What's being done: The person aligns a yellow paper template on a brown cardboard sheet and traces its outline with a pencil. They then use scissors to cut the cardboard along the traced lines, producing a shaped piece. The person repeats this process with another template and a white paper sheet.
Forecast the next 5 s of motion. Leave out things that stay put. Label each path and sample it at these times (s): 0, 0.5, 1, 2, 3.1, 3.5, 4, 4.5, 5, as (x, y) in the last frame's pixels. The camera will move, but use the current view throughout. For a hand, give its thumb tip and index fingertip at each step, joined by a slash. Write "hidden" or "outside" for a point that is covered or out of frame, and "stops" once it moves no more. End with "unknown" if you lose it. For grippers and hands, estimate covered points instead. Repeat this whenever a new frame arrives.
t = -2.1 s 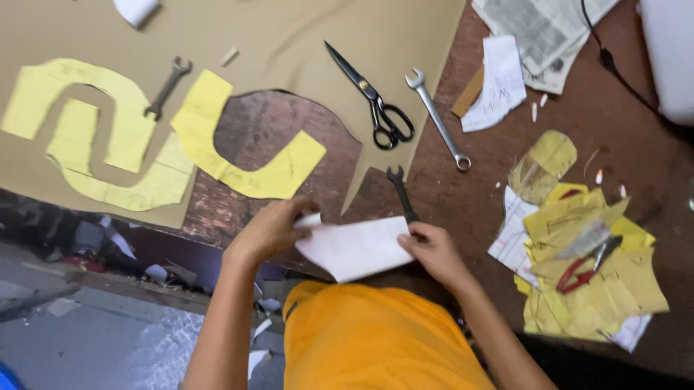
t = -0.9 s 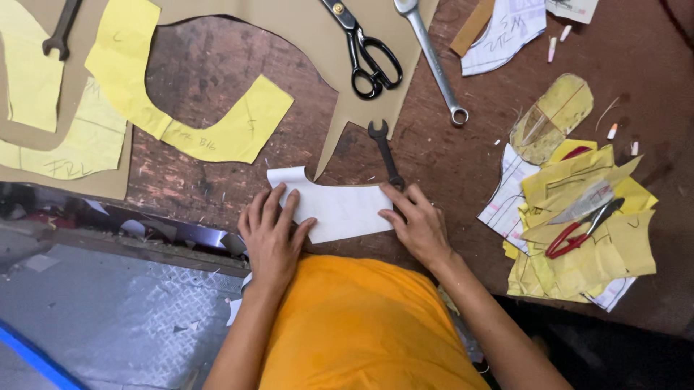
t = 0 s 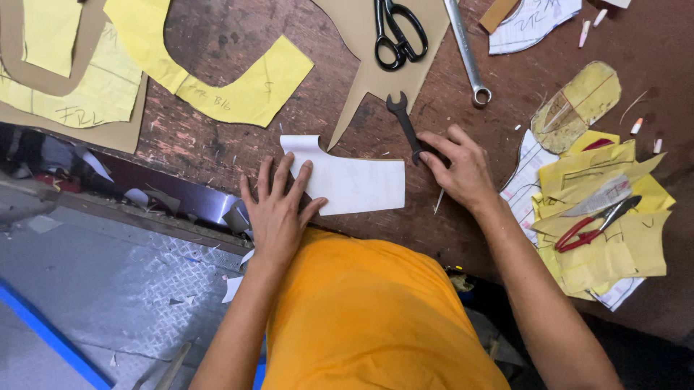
left hand: (325, 201)/(308, 164) (313, 200)/(292, 164) (323, 208)/(296, 164) (325, 209)/(298, 163) (324, 208)/(298, 162) (319, 203)/(299, 164) (304, 172)/(294, 136) (290, 208)/(299, 190) (320, 204)/(316, 173)
right hand: (422, 159)/(421, 136) (384, 200)/(382, 168) (383, 195)/(384, 164) (396, 196)/(399, 165) (396, 197)/(400, 163) (397, 189)/(402, 156) (397, 172)/(398, 151) (414, 201)/(402, 187) (403, 200)/(403, 169)

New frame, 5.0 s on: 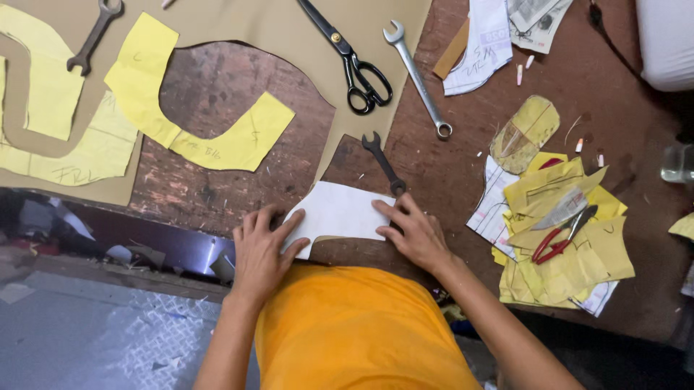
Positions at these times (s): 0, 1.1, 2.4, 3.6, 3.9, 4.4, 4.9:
left hand: (305, 240)/(299, 212) (303, 241)/(297, 217) (379, 223)/(342, 201) (320, 237)/(316, 222) (321, 238)/(311, 222) (324, 243)/(306, 230) (335, 233)/(319, 221)
right hand: (379, 229)/(376, 202) (384, 227)/(387, 200) (398, 193)/(394, 177) (394, 215)/(389, 193) stops

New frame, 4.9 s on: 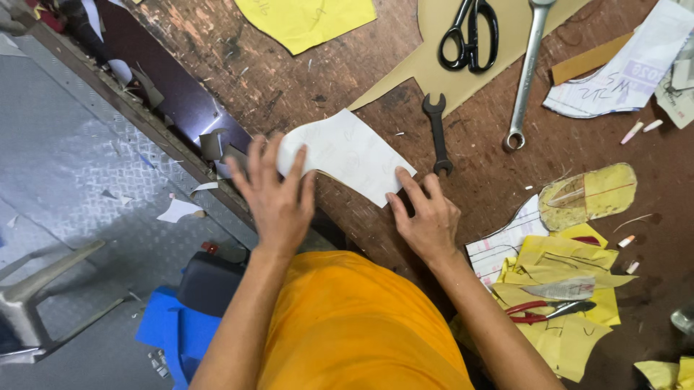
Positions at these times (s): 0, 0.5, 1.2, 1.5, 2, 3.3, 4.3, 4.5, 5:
large black scissors: (471, 28) (471, 28) (471, 28) (471, 28) (471, 28) (471, 28) (436, 236) (427, 243) (416, 232)
left hand: (317, 173)/(307, 149) (349, 180)/(328, 149) (335, 177)/(326, 148) (300, 169)/(327, 147) (304, 158)/(333, 143) (302, 170)/(325, 152) (298, 161)/(323, 146) stops
right hand: (389, 196)/(400, 171) (390, 194)/(400, 168) (537, 140)/(553, 124) (512, 131)/(538, 110) (523, 114)/(544, 99) (490, 66)/(515, 32) (475, 263)/(459, 259) (461, 276)/(449, 269) (443, 262)/(432, 251)

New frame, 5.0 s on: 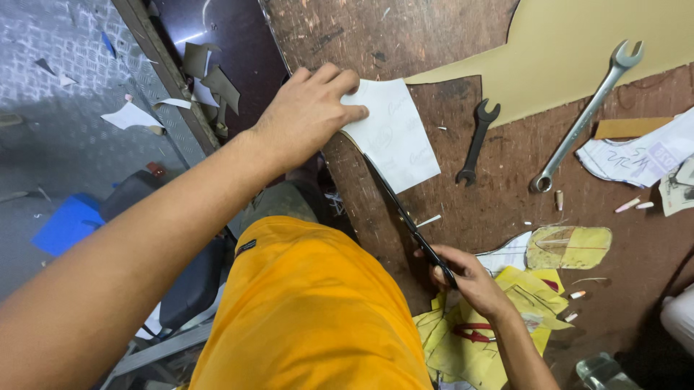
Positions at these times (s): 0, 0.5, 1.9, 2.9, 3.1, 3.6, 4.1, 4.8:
large black scissors: (418, 235) (417, 237) (411, 212) (424, 168) (432, 157) (429, 140) (427, 129) (516, 175)
left hand: (335, 119)/(363, 113) (333, 118)/(361, 112) (330, 126)/(364, 118) (330, 129)/(362, 120) stops
right hand: (430, 270)/(419, 256) (434, 273)/(423, 259) (433, 250)/(423, 236) (470, 202)/(452, 187) (482, 187)/(467, 174) (489, 168)/(469, 150) (497, 149)/(473, 141) (543, 226)/(525, 204)

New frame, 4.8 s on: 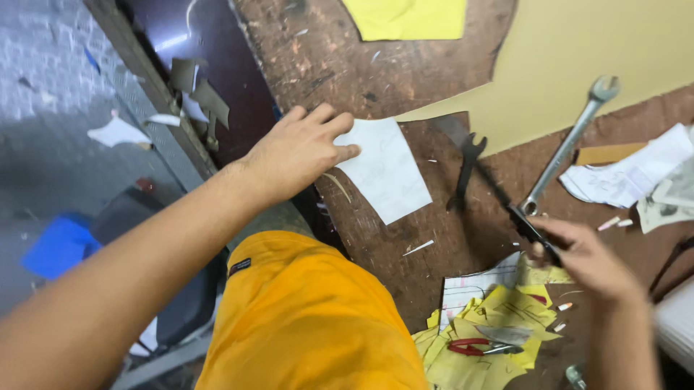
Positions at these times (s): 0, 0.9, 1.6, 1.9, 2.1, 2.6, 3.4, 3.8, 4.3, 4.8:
U-shaped tan piece with white backing: (382, 166) (386, 186) (450, 162) (386, 129) (412, 128) (376, 189) (372, 196) (374, 189) (374, 194) (364, 181)
large black scissors: (507, 204) (602, 254) (602, 254) (602, 254) (602, 254) (602, 254) (602, 254) (602, 254) (602, 254) (576, 205)
left hand: (325, 160)/(356, 150) (362, 159)/(375, 100) (417, 166)/(442, 135) (371, 152)/(362, 127) (385, 155)/(390, 142) (298, 169)/(286, 138) (355, 201)/(344, 145) (348, 178)/(348, 106) (384, 237)/(373, 180) (393, 260)/(405, 222)
right hand: (534, 248)/(516, 226) (471, 224)/(487, 212) (455, 158)/(459, 131) (410, 159)/(423, 141) (400, 149)/(415, 131) (455, 227)/(449, 218) (454, 219)/(463, 220) (462, 218)/(493, 198) (487, 227)/(502, 212) (494, 217)/(529, 194)

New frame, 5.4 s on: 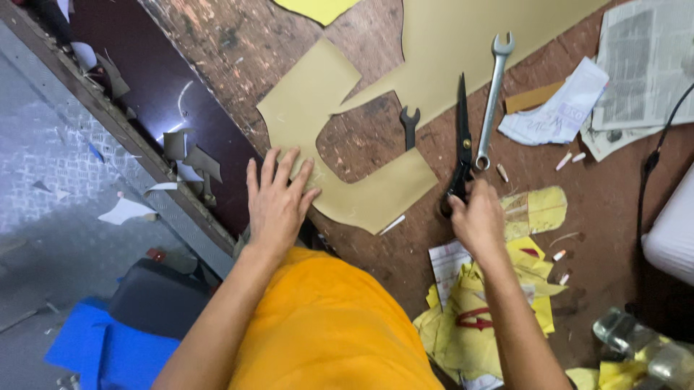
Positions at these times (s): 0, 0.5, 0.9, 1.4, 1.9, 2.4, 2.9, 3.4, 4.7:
U-shaped tan piece with white backing: (317, 182) (317, 177) (319, 184) (315, 179) (318, 179) (318, 179) (317, 180) (322, 178) (340, 196)
large black scissors: (464, 155) (400, 234) (375, 224) (361, 216) (357, 219) (355, 220) (350, 219) (363, 216) (442, 156)
left hand: (316, 191)/(308, 161) (321, 196)/(304, 146) (320, 197)/(307, 143) (320, 198)/(308, 143) (323, 197)/(309, 144) (324, 198)/(310, 144) (325, 197)/(311, 143) (327, 197)/(312, 143) (348, 165)/(368, 122)
right hand: (455, 197)/(469, 189) (435, 277)/(424, 267) (407, 268)/(401, 249) (388, 269)/(388, 245) (376, 274)/(376, 251) (372, 277)/(373, 255) (365, 276)/(368, 255) (372, 273)/(371, 255) (443, 207)/(428, 199)

